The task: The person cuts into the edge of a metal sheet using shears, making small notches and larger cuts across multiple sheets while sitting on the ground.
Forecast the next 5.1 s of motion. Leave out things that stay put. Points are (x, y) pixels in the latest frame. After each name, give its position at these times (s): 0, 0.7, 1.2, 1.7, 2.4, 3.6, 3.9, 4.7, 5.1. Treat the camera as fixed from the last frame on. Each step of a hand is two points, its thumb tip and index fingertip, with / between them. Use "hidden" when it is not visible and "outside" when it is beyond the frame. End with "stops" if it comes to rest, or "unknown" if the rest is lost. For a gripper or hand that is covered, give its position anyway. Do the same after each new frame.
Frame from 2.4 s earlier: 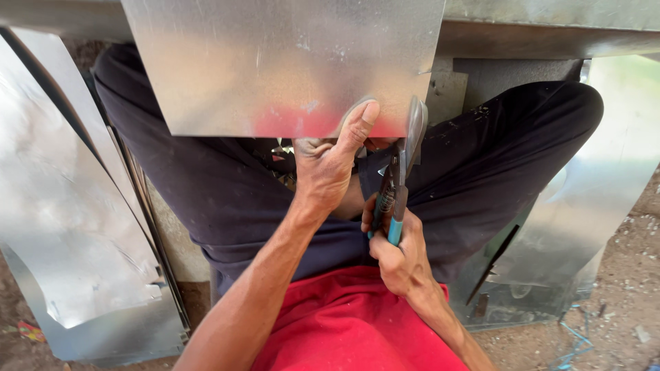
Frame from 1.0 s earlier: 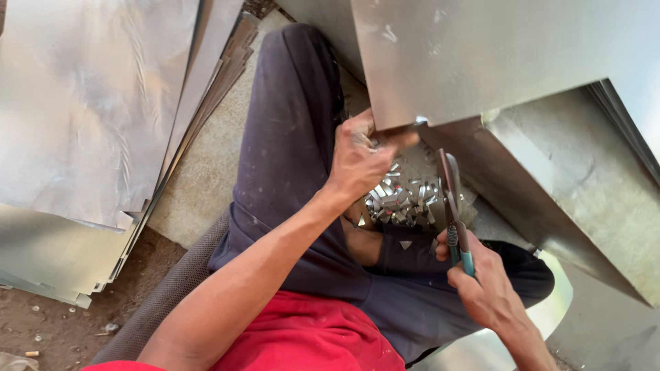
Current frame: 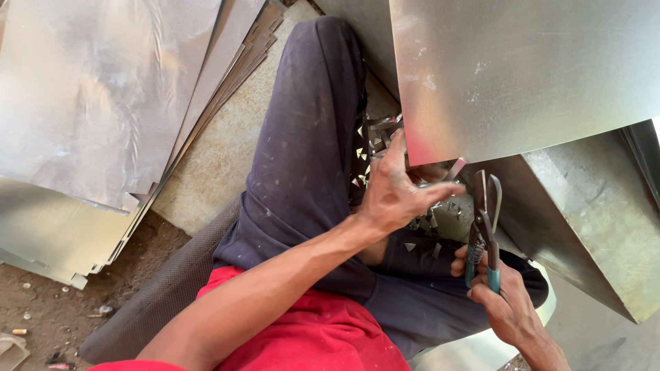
metal shears with teal handles: (484, 229) (475, 227) (482, 223) (472, 196) (477, 196) (450, 205) (452, 212) (434, 260) (423, 267)
curved metal sheet: (521, 67) (525, 63) (520, 72) (504, 91) (499, 93) (510, 108) (515, 105) (527, 82) (518, 61)
left hand: (458, 188)/(434, 133) (450, 173)/(437, 101) (436, 150)/(426, 95) (428, 150)/(412, 77) (422, 153)/(406, 82) (447, 156)/(429, 93) (445, 156)/(439, 100) (479, 157)/(468, 91) (459, 137)/(447, 95)
right hand: (477, 291)/(463, 255) (479, 289)/(462, 262) (485, 287)/(468, 250) (483, 262)/(462, 229) (485, 245)/(478, 238) (428, 259)/(421, 241) (427, 268)/(419, 246) (410, 311)/(401, 294) (398, 309)/(391, 293)

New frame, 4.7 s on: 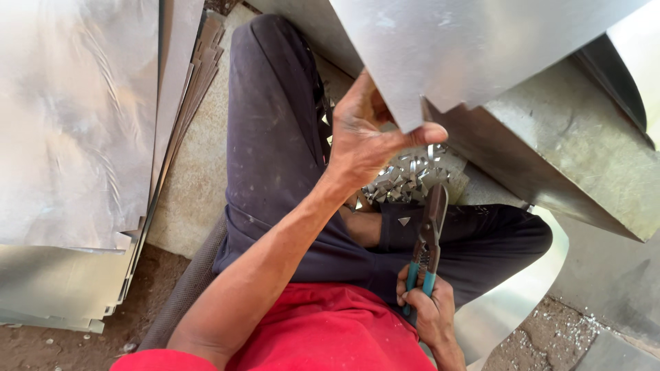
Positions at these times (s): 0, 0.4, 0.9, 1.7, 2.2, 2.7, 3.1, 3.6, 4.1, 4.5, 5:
metal shears with teal handles: (429, 239) (420, 247) (434, 246) (456, 257) (448, 265) (448, 255) (431, 258) (385, 194) (382, 187) (408, 222) (393, 209)
curved metal sheet: (469, 43) (456, 23) (459, 26) (446, 108) (444, 114) (444, 119) (458, 104) (512, 111) (528, 105) (575, 49) outside
left hand: (434, 135)/(413, 65) (413, 116)/(391, 74) (363, 104)/(394, 105) (513, 221)/(506, 214) (497, 209)/(496, 207) (506, 221)/(503, 212) (479, 188)/(469, 187) (392, 125)/(393, 115) (396, 140)/(386, 120) (564, 40)/(501, 59) (324, 42)/(304, 53)
right hand: (412, 294)/(401, 278) (400, 294)/(392, 279) (409, 296)/(403, 280) (419, 294)/(424, 262) (412, 301)/(416, 273) (415, 292)/(414, 278) (399, 298)/(393, 280) (374, 253)/(365, 229) (375, 233)/(372, 227) (383, 267)/(375, 260) (378, 239)/(356, 236)

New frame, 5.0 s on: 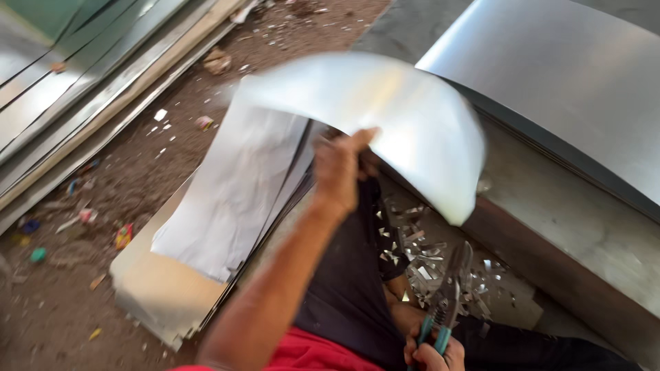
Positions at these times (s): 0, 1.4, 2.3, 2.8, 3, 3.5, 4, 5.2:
metal shears with teal handles: (445, 301) (424, 292) (445, 284) (446, 268) (446, 263) (454, 278) (452, 293) (454, 285)
curved metal sheet: (382, 103) (219, 162) stops
curved metal sheet: (572, 88) (578, 86) (546, 153) (534, 168) (533, 173) (538, 177) (447, 172) (438, 189)
left hand: (373, 135)/(363, 140) (406, 57)/(407, 48) (424, 191)/(421, 179) (428, 194)/(424, 181) (429, 197)/(425, 184) (445, 166)/(439, 179) (467, 218)/(471, 220) (462, 233)/(464, 239)
right hand: (429, 330)/(406, 323) (411, 342)/(402, 326) (419, 333)/(416, 307) (421, 315)/(419, 293) (422, 307)/(421, 291) (439, 315)/(438, 315) (409, 327)/(416, 291) (412, 303)/(413, 295)

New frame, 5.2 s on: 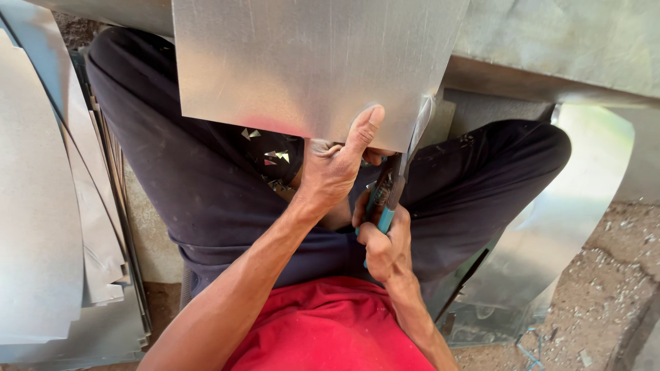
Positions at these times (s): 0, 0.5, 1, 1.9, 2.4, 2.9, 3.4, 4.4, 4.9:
metal shears with teal handles: (397, 175) (374, 162) (434, 158) (379, 103) (410, 129) (408, 152) (430, 187) (465, 207) (459, 218)
curved metal sheet: (315, 60) outside outside outside outside outside outside outside (483, 32)
left hand: (377, 119)/(382, 116) (257, 94)/(243, 63) (295, 97)/(284, 73) (255, 92)/(233, 45) (315, 93)/(318, 89) (353, 104)/(352, 100) (361, 120)/(353, 82) (322, 80)/(333, 89) (503, 162)/(497, 155)
right hand: (365, 229)/(361, 215) (392, 230)/(392, 228) (429, 222)/(417, 212) (412, 174)/(401, 162) (411, 209)/(396, 172) (408, 223)/(397, 197) (422, 251)/(411, 238) (432, 262)/(423, 244) (419, 263)/(416, 228)

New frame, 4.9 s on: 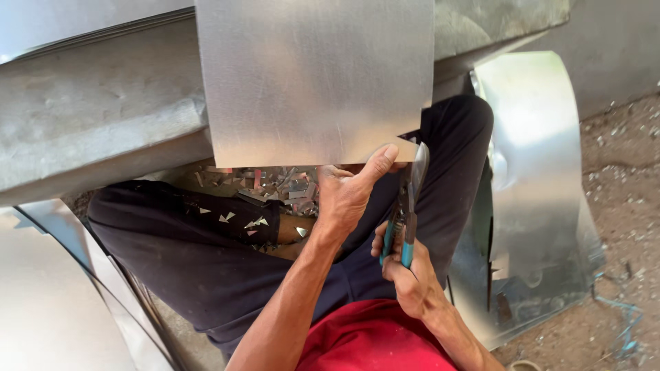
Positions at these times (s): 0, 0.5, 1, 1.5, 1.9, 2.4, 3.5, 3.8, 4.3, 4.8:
metal shears with teal handles: (407, 208) (405, 208) (410, 215) (406, 211) (386, 216) (300, 204) (345, 199) (346, 216) (341, 194) (292, 186)
curved metal sheet: (318, 70) (321, 80) (338, 71) (333, 72) (314, 50) (326, 40) outside outside outside (52, 28)
left hand: (392, 152)/(392, 146) (394, 155)/(388, 150) (394, 151)/(396, 147) (396, 153)/(395, 143) (291, 139)/(282, 132) (237, 171)/(236, 158) outside/(238, 20) (275, 17)/(306, 58) (34, 168)/(29, 178) (138, 216)/(138, 203)
right hand: (391, 263)/(377, 233) (393, 265)/(381, 245) (398, 270)/(387, 247) (400, 265)/(392, 250) (393, 272)/(378, 257) (326, 257)/(315, 236) (362, 250)/(355, 247) (357, 255)/(349, 252) (370, 247)/(358, 245) (345, 220)/(322, 201)

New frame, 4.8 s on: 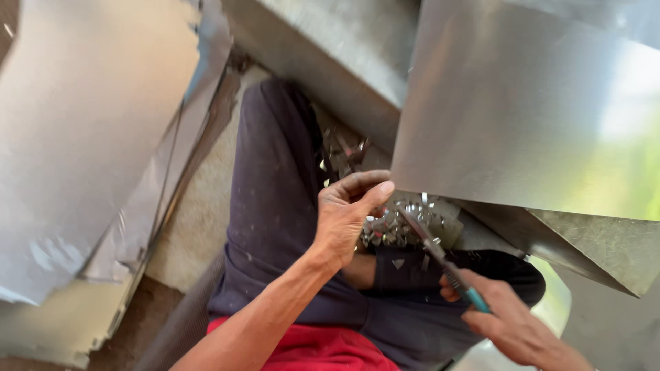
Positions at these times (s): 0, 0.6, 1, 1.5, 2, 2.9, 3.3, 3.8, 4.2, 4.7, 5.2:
metal shears with teal handles: (441, 258) (460, 229) (455, 279) (440, 296) (412, 256) (414, 261) (453, 307) (446, 287) (417, 294) (425, 239) (421, 236)
curved metal sheet: (536, 108) (518, 109) (534, 120) (514, 106) (520, 173) (533, 180) (483, 133) (476, 143) (486, 137) (497, 137) (485, 135)
left hand: (388, 189)/(388, 179) (392, 188)/(373, 174) (435, 133)/(420, 156) (457, 185)/(444, 199) (428, 176)/(427, 179) (493, 129)/(445, 156) (502, 235)/(491, 242) (492, 238)/(483, 234) (484, 196)/(473, 195) (440, 201)/(433, 150) (440, 200)/(437, 149)
right hand: (471, 319)/(448, 285) (495, 275)/(488, 270) (478, 329)/(477, 321) (432, 350)/(425, 339) (408, 312)/(393, 285) (419, 308)/(413, 298) (430, 345)/(416, 317) (425, 326)/(414, 315) (414, 355)/(396, 320) (428, 296)/(403, 248) (427, 282)/(421, 273)

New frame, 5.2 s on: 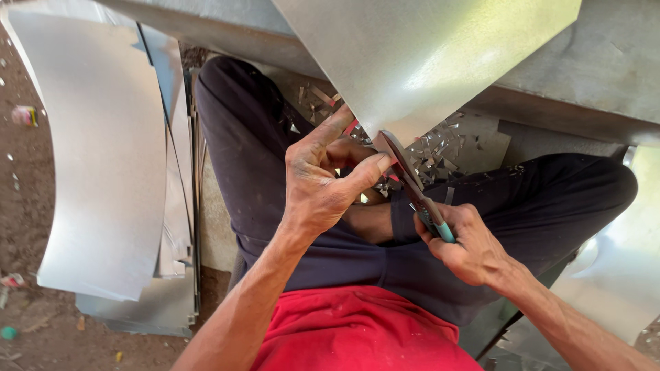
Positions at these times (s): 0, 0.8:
metal shears with teal handles: (417, 191) (467, 225)
curved metal sheet: (418, 52) outside
left hand: (385, 162)/(366, 96) (473, 132)/(469, 131)
right hand: (434, 243)/(426, 233) (441, 283)/(428, 261)

